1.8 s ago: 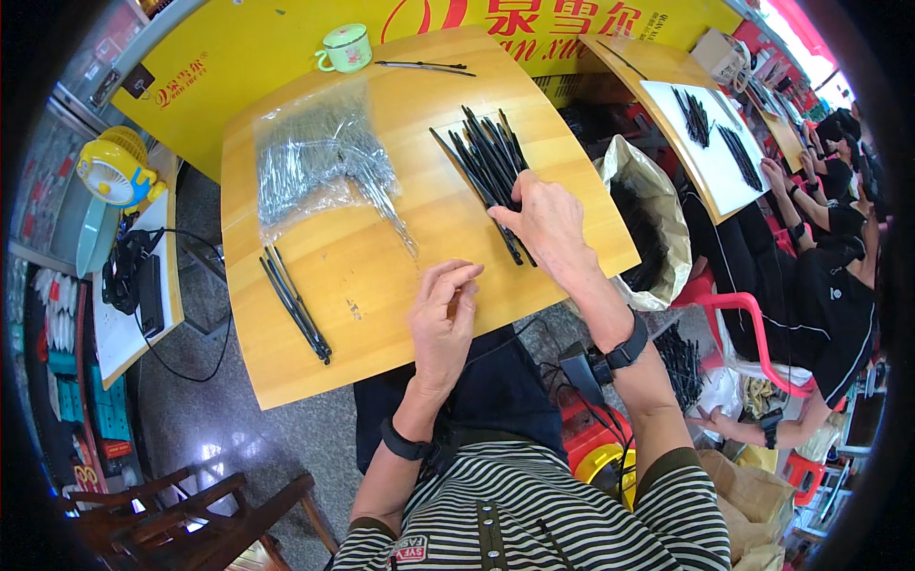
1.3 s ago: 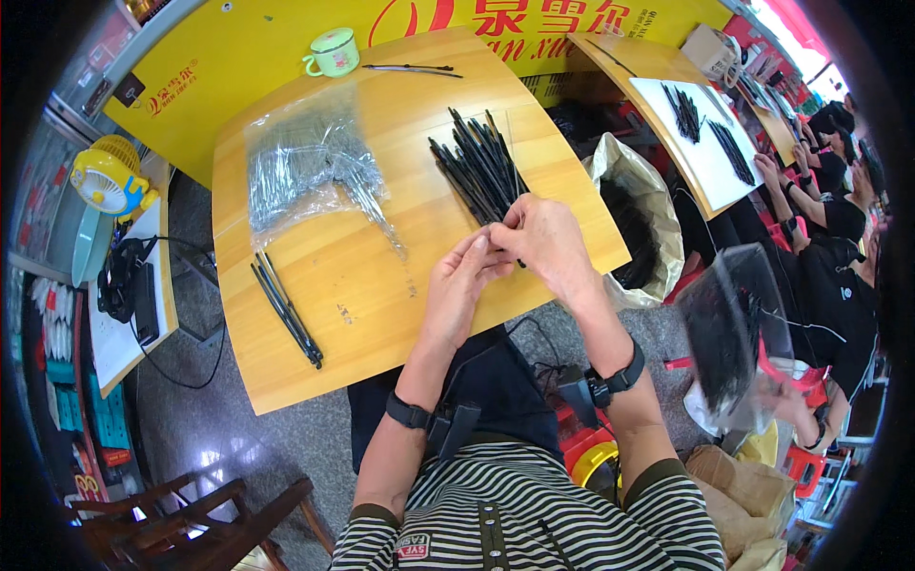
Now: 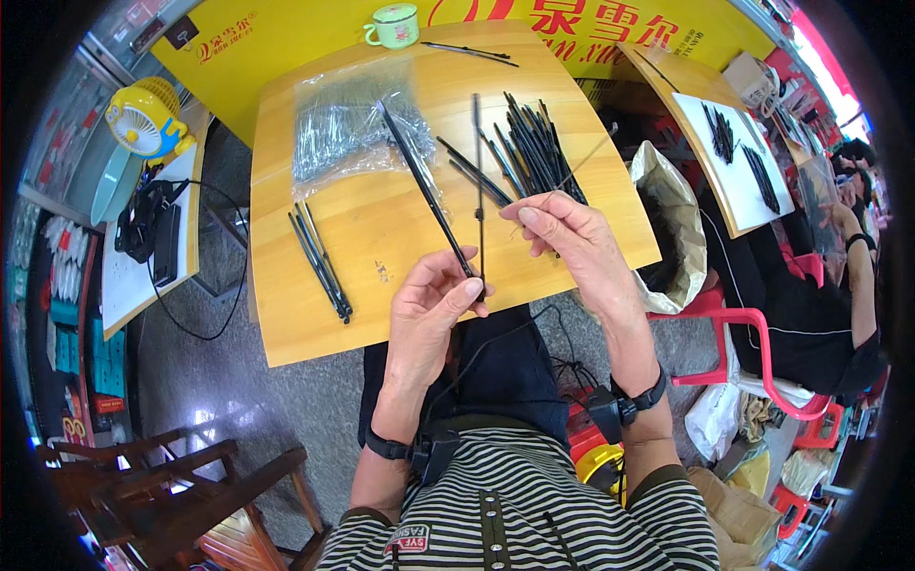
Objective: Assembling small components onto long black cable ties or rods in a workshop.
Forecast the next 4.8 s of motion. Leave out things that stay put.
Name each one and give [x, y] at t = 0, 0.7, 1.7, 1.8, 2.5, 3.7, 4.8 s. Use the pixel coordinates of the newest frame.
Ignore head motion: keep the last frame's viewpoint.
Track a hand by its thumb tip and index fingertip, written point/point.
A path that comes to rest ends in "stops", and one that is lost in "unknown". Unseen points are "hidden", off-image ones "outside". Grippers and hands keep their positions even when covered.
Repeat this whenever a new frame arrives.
black hinged rod: [455, 207] [458, 243] [472, 271] [471, 270] [475, 269] [476, 237] [475, 235]
thin silver wire: [580, 164] [544, 185] [530, 219] [530, 219] [515, 224] [514, 201] [517, 198]
left hand: [475, 282]/[470, 254] [472, 289]/[474, 271] [482, 303]/[473, 263] [482, 302]/[474, 264] [481, 307]/[473, 266] [473, 289]/[471, 280] [479, 295]/[479, 293]
right hand: [530, 214]/[512, 215] [508, 235]/[503, 234] [518, 243]/[511, 250] [518, 243]/[511, 251] [503, 248]/[495, 253] [506, 231]/[499, 243] [516, 225]/[497, 226]

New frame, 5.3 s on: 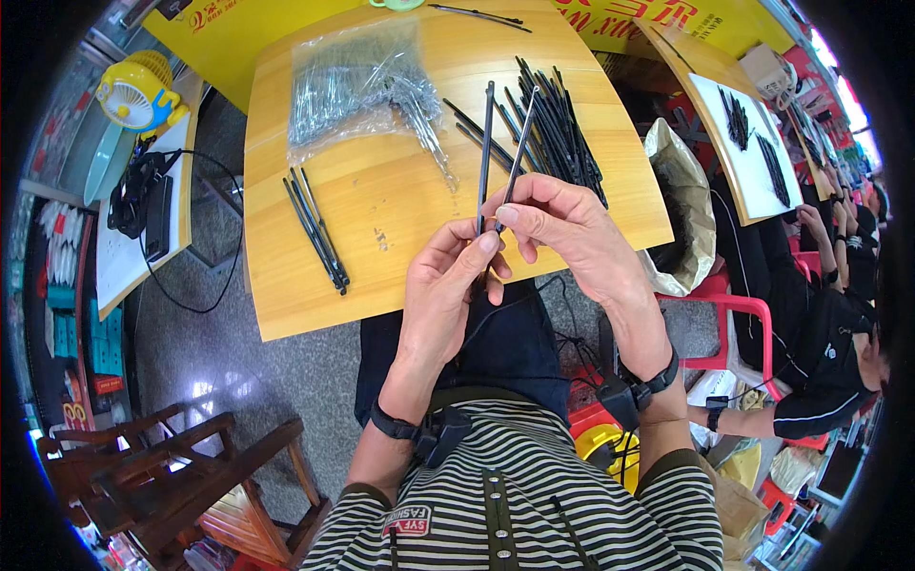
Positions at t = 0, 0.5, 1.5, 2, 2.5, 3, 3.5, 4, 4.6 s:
black hinged rod: [493, 200] [463, 206] [298, 244] [308, 235] stops
thin silver wire: [515, 171] [479, 186] [295, 223] hidden hidden hidden hidden hidden hidden
black hinged rod: [489, 144] [489, 144] [500, 151] [498, 151] [520, 154] [560, 160] [496, 174] [411, 178] [414, 177]
left hand: [488, 235]/[493, 230] [464, 234]/[470, 230] [306, 245]/[308, 255] [331, 251]/[291, 237] [384, 236]/[369, 217] [529, 192]/[549, 194] [506, 221]/[515, 213] [440, 226]/[448, 207] [446, 226]/[457, 209]
right hand: [509, 210]/[494, 214] [476, 216]/[486, 221] [538, 196]/[550, 182] [529, 183]/[543, 178] [545, 170]/[550, 169] [562, 158]/[558, 166] [521, 207]/[522, 214] [445, 162]/[460, 158] [468, 158]/[474, 161]

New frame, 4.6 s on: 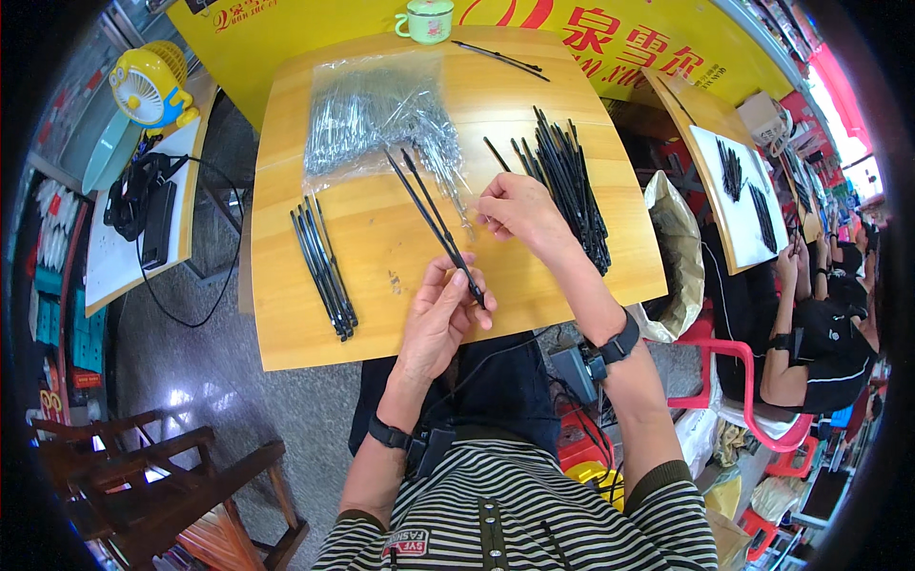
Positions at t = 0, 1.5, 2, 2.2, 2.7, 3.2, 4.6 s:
black hinged rod: [436, 224] [500, 249] [512, 259] [511, 259] [509, 257] [522, 253] [529, 250]
thin silver wire: [460, 197] [557, 206] [552, 222] stops
left hand: [460, 274]/[471, 256] [507, 319]/[495, 277] [511, 320]/[502, 274] [511, 318]/[501, 273] [508, 322]/[500, 279] [505, 308]/[503, 302] [505, 313]/[500, 304]
right hand: [482, 205]/[486, 208] [551, 237]/[541, 241] [551, 248]/[537, 250] [549, 250]/[533, 255] [548, 248]/[538, 251] [551, 257]/[539, 257] [545, 255]/[532, 254]

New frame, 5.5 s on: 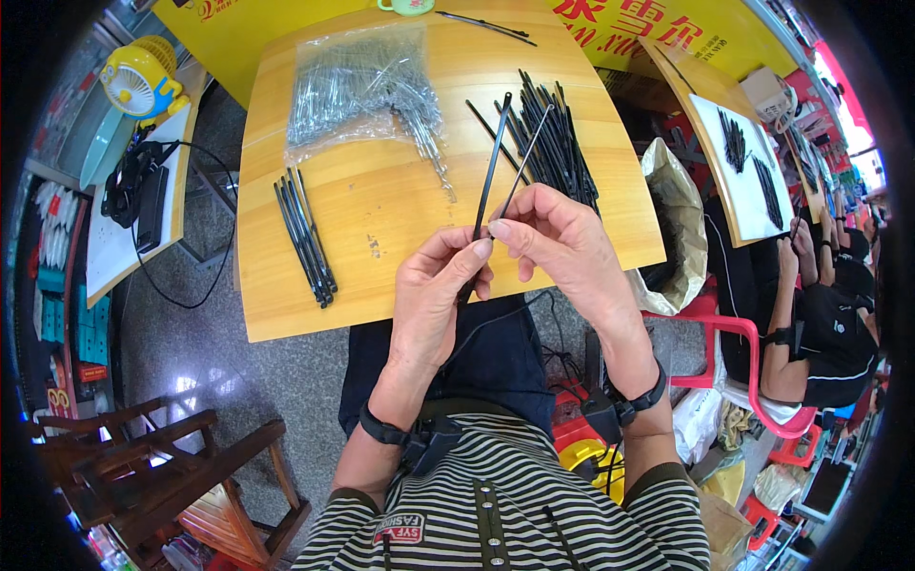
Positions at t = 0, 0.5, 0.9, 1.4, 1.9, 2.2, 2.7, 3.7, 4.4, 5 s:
black hinged rod: [492, 207] [485, 218] [325, 228] [290, 249] stops
thin silver wire: [516, 181] [508, 196] [335, 199] hidden hidden hidden hidden hidden hidden hidden
black hinged rod: [500, 144] [500, 144] [502, 151] [491, 151] [540, 174] [500, 174] [419, 190] [411, 186] [407, 188] [456, 189]
thin silver wire: hidden hidden hidden hidden hidden hidden hidden [454, 155] [444, 160] [484, 107]
left hand: [483, 246]/[487, 239] [479, 255]/[483, 249] [329, 248]/[328, 241] [297, 261]/[294, 262] [412, 248]/[415, 230] [517, 228]/[527, 217] [439, 229]/[449, 209] [440, 237]/[452, 214] [417, 239]/[422, 215] [454, 256]/[450, 219]
right hand: [503, 226]/[503, 229] [492, 235]/[499, 243] [535, 203]/[546, 190] [536, 190]/[546, 189] [560, 181]/[556, 183] [533, 217]/[531, 218] [499, 204]/[499, 200] [466, 164]/[472, 161] [477, 181]/[484, 186] [481, 193]/[481, 192]

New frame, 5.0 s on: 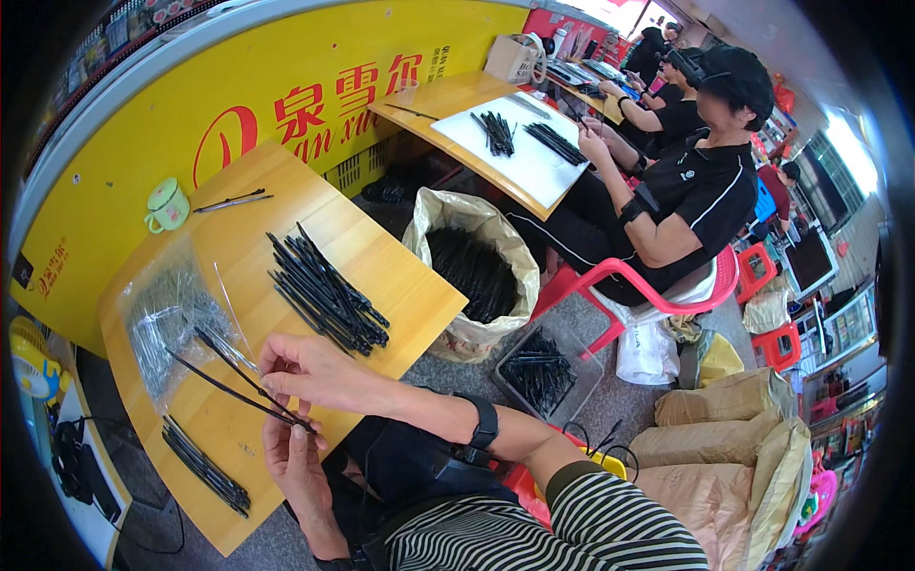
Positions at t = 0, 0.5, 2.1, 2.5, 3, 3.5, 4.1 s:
black hinged rod: [250, 391] [251, 403] [288, 394] [290, 395] stops
thin silver wire: [233, 314] [247, 367] [294, 351] [295, 358] [305, 366] [307, 348] [311, 362]
left hand: [296, 426]/[279, 399] [292, 438]/[272, 416] [311, 438]/[288, 409] [314, 437]/[292, 411] [322, 440]/[303, 416] [309, 435]/[300, 417] [307, 431]/[310, 420]
right hand: [270, 380]/[273, 376] [280, 403]/[273, 398] [307, 382]/[307, 382] [305, 382]/[310, 381] [312, 386]/[319, 387] [309, 381]/[320, 379] [320, 380]/[309, 367]

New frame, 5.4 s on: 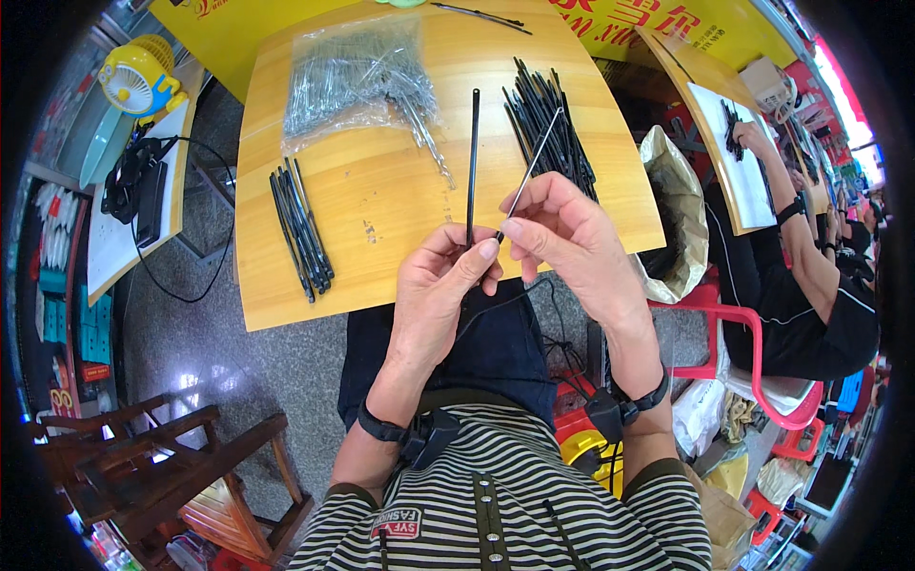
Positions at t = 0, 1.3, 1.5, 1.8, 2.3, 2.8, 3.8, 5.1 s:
black hinged rod: [483, 214] [289, 252] [290, 235] [269, 241] [282, 255] stops
black hinged rod: hidden [523, 164] [523, 164] [523, 164] [521, 154] [515, 172] [396, 174] [392, 173]
left hand: [488, 246]/[495, 240] [285, 264]/[272, 244] [293, 257]/[280, 237] [309, 249]/[294, 224] [462, 253]/[468, 232] [527, 236]/[537, 223] [427, 217]/[444, 214] [427, 215]/[443, 213]
right hand: [514, 221]/[512, 210] outside outside [518, 226]/[531, 218] [556, 214]/[567, 202] [548, 228]/[549, 216] [453, 169]/[469, 166] [457, 151]/[466, 152]

